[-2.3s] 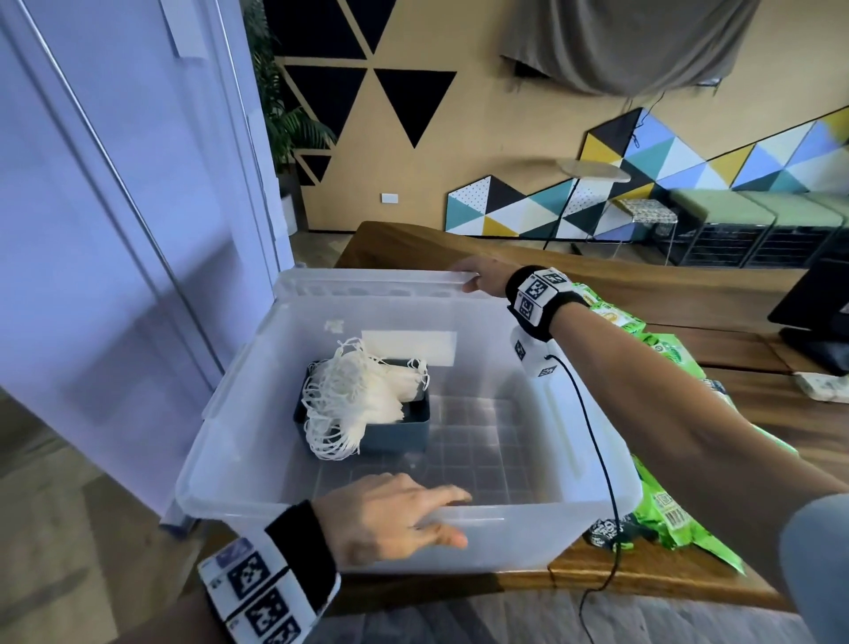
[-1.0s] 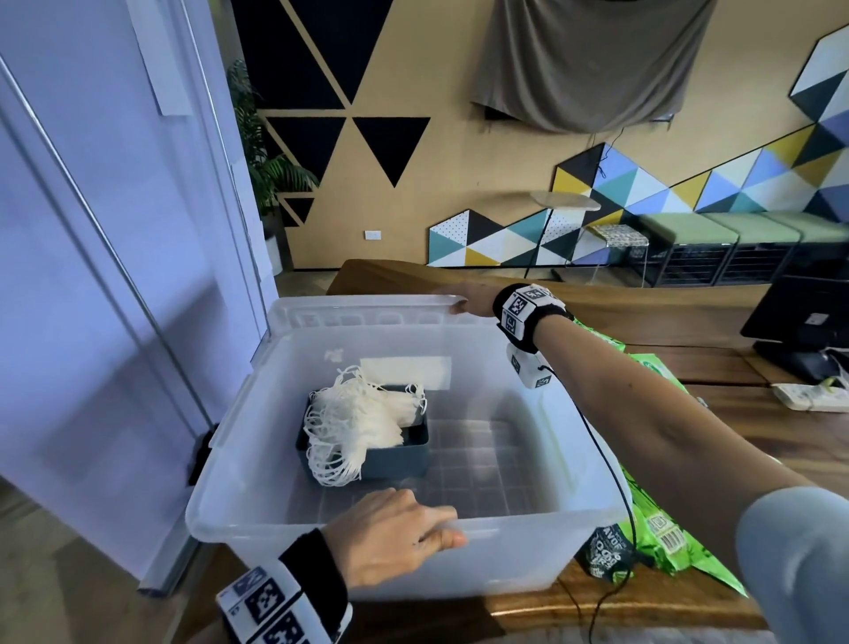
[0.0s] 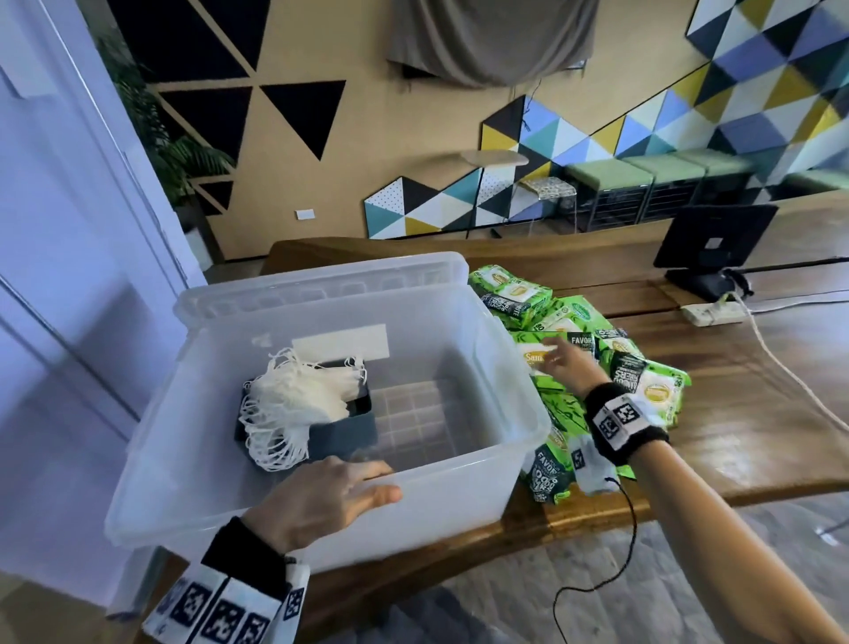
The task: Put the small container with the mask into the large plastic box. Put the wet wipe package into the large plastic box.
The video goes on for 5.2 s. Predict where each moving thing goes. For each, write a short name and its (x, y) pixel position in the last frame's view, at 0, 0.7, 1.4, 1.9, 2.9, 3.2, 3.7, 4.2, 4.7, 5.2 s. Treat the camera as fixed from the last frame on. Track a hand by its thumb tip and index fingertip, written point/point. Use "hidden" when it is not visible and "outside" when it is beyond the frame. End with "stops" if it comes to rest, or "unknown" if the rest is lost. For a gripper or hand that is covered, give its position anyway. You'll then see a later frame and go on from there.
green wet wipe package: (557, 438) (597, 384) (535, 295) (455, 272) (375, 357) (358, 404) (319, 467) (315, 500) (309, 515) (309, 515)
green wet wipe package: hidden hidden (621, 330) (621, 330) (544, 354) (544, 336) (543, 295) (407, 336) (340, 432) (310, 433)
left hand: (399, 503)/(401, 477) (446, 378)/(413, 345) (515, 256)/(482, 258) (406, 219)/(389, 227) (419, 366)/(389, 328) (389, 418)/(374, 369) (327, 476)/(326, 444) (323, 489)/(331, 450) (243, 443)/(230, 424) (299, 484)/(318, 356)
right hand: (539, 359)/(543, 342) (569, 383)/(598, 333) (523, 288)/(515, 259) (487, 292)/(472, 270) (536, 317)/(535, 296) unknown

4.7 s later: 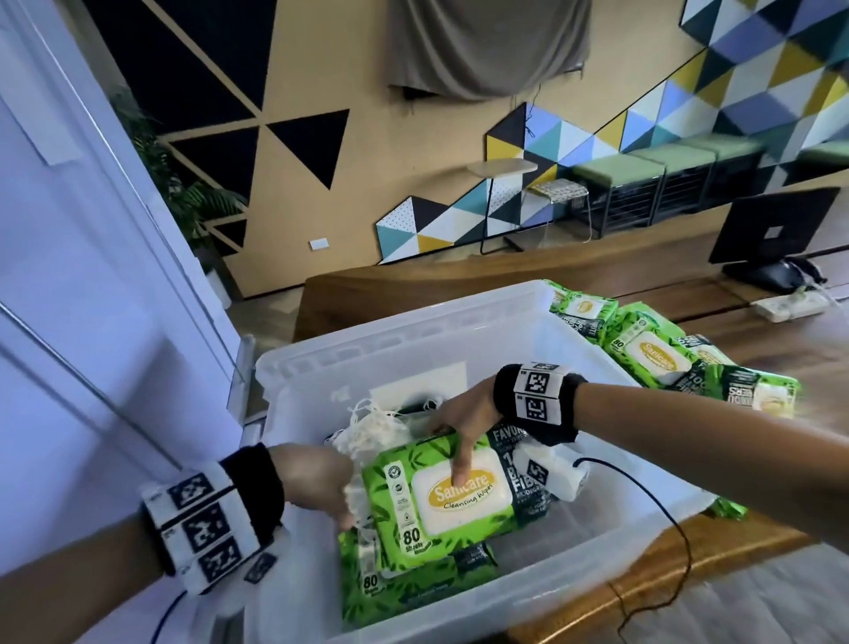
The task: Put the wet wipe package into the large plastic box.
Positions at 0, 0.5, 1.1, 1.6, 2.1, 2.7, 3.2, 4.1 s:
green wet wipe package: (454, 491) (420, 496) (432, 509) (435, 527) (415, 536) (437, 529) stops
green wet wipe package: (753, 393) (753, 393) (763, 390) (771, 388) (765, 395) (736, 342) (783, 253) (583, 365)
green wet wipe package: (723, 457) (723, 457) (723, 457) (723, 457) (723, 457) (723, 457) (723, 457) (684, 438)
left hand: (359, 519)/(338, 497) (433, 563)/(425, 412) (444, 555)/(431, 431) (452, 565)/(422, 452) (425, 575)/(410, 464) (659, 363)/(601, 320) (706, 260)/(662, 242) (537, 395)/(516, 349)
right hand: (453, 485)/(436, 460) (418, 464)/(413, 458) (604, 346)/(586, 349) (706, 401)/(698, 382) (718, 396)/(703, 385) (726, 322)/(684, 274) (724, 203)/(693, 186) (658, 473)/(676, 405)

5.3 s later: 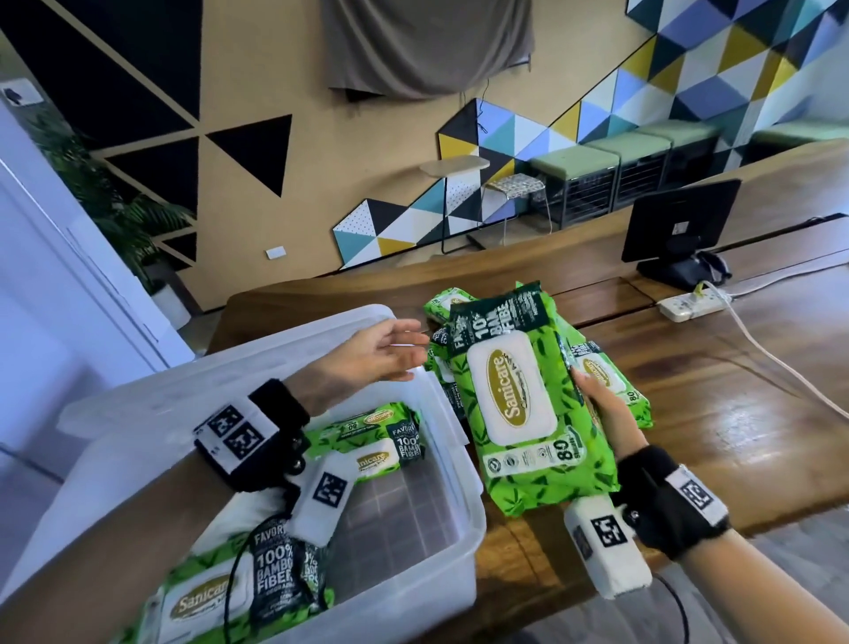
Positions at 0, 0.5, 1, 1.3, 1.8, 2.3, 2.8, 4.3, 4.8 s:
green wet wipe package: (524, 398) (386, 368) (347, 445) (367, 477) (371, 477) (364, 454) stops
green wet wipe package: hidden hidden (530, 374) (533, 383) (530, 352) (408, 353) (343, 425) (381, 517) (378, 518)
green wet wipe package: (447, 378) (447, 378) (447, 378) (447, 378) (447, 378) (447, 378) (447, 378) (474, 407) (520, 430)
left hand: (421, 355)/(423, 330) (386, 384)/(384, 345) (355, 467)/(353, 429) (365, 492)/(355, 435) (364, 490)/(342, 441) (327, 378)/(327, 363) (364, 449)/(340, 335) (350, 544)/(375, 467) (356, 531)/(367, 459)
right hand: (571, 366)/(539, 364) (485, 343)/(474, 356) (530, 395)/(565, 354) (529, 406)/(567, 365) (532, 382)/(562, 327) (448, 393)/(424, 284) (386, 356)/(369, 303) (480, 408)/(504, 417) (538, 437)/(554, 414)

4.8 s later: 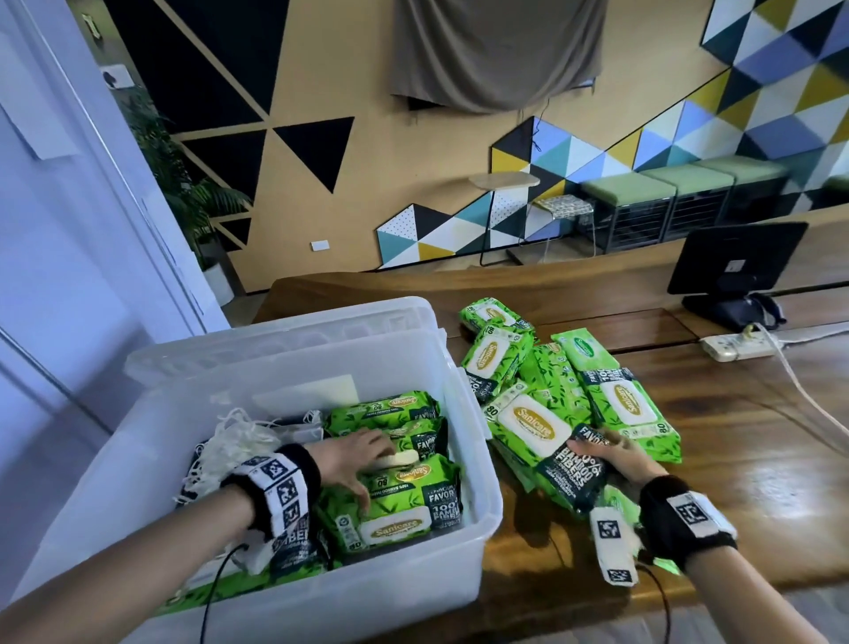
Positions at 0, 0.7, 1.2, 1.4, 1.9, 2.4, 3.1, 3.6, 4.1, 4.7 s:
green wet wipe package: (394, 507) (389, 474) stops
green wet wipe package: (547, 441) (428, 375) (387, 497) (391, 517) (409, 522) (414, 496) (397, 517) (348, 522) (345, 499) (342, 479)
green wet wipe package: (494, 359) (494, 359) (494, 359) (494, 359) (480, 360) (477, 362) (530, 328) (339, 415) (341, 528) (382, 566)
left hand: (374, 513)/(391, 448) (412, 393)/(420, 327) (383, 530)/(368, 465) (380, 559)/(376, 487) (399, 546)/(425, 459) (403, 557)/(453, 493) (387, 541)/(430, 457) (334, 484)/(329, 461) (360, 480)/(408, 474) (377, 519)/(402, 502)
right hand: (564, 451)/(581, 434) (465, 347)/(454, 308) (504, 381)/(499, 380) (506, 400)/(507, 405) (467, 372)/(485, 384) (457, 380)/(481, 388) (529, 354)/(546, 335) (400, 439)/(378, 366) (396, 540)/(356, 471) (417, 543)/(417, 517)

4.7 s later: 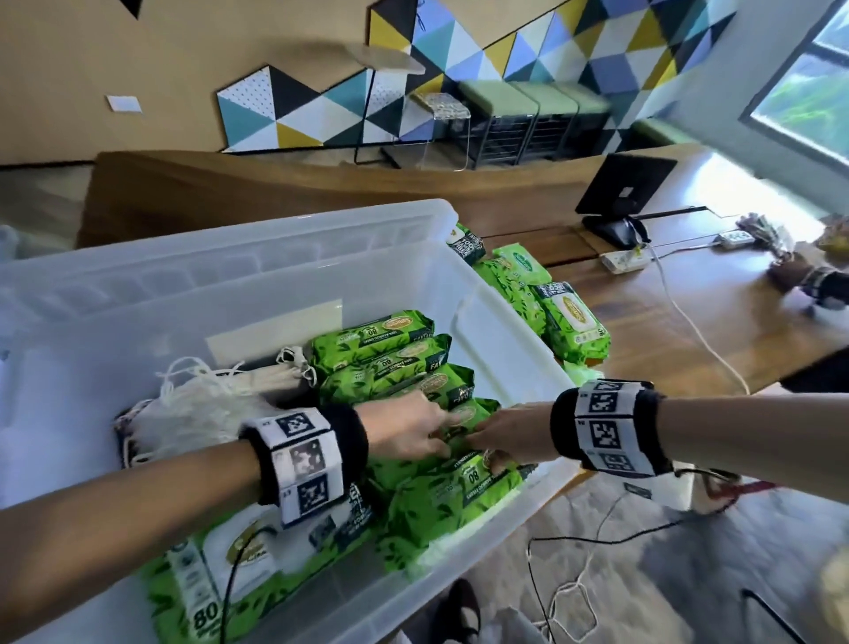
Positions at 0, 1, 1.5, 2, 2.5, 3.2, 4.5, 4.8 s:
green wet wipe package: (451, 502) (464, 508) (465, 474) stops
green wet wipe package: (573, 319) (573, 319) (573, 319) (569, 326) (590, 313) (577, 241) (444, 329) (389, 347)
green wet wipe package: (511, 292) (511, 292) (511, 292) (511, 292) (511, 292) (511, 292) (555, 266) (585, 220)
left hand: (444, 460)/(453, 436) (426, 481)/(456, 435) (411, 483)/(456, 427) (546, 274)/(562, 250) (611, 288)/(587, 208) (637, 239)/(606, 219) (493, 328)/(426, 311) (416, 338)/(372, 333)
right hand: (487, 472)/(463, 447) (477, 484)/(458, 461) (534, 336)/(518, 349) (552, 339)/(589, 312) (583, 329)/(622, 281) (614, 273)/(666, 181) (572, 291)/(565, 264) (611, 279)/(598, 225)

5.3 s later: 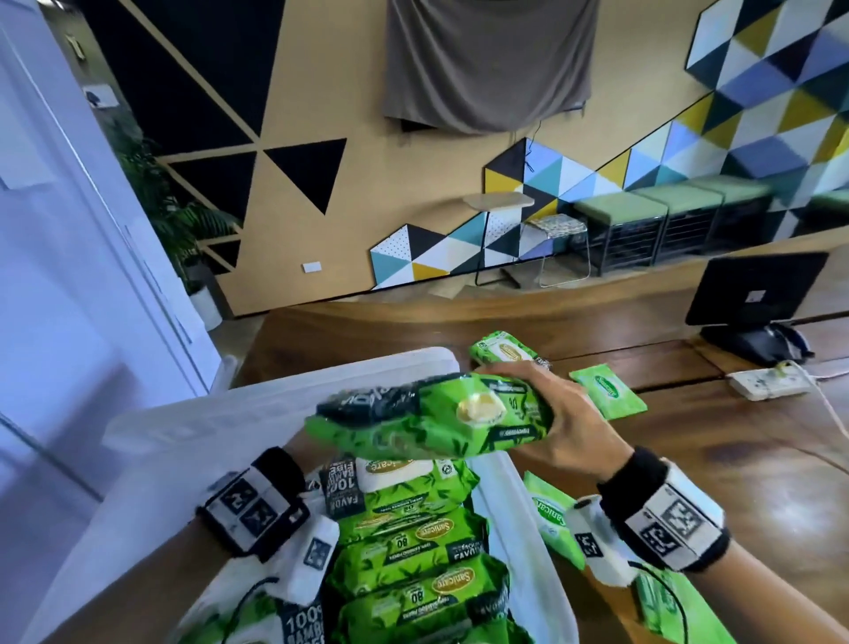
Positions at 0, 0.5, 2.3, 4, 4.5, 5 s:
green wet wipe package: (431, 416) (454, 525) (412, 559) (371, 528) stops
green wet wipe package: (507, 352) (507, 352) (548, 362) hidden hidden outside
right hand: (488, 442)/(487, 367) (464, 435)/(438, 382) (555, 382)/(580, 360) unknown

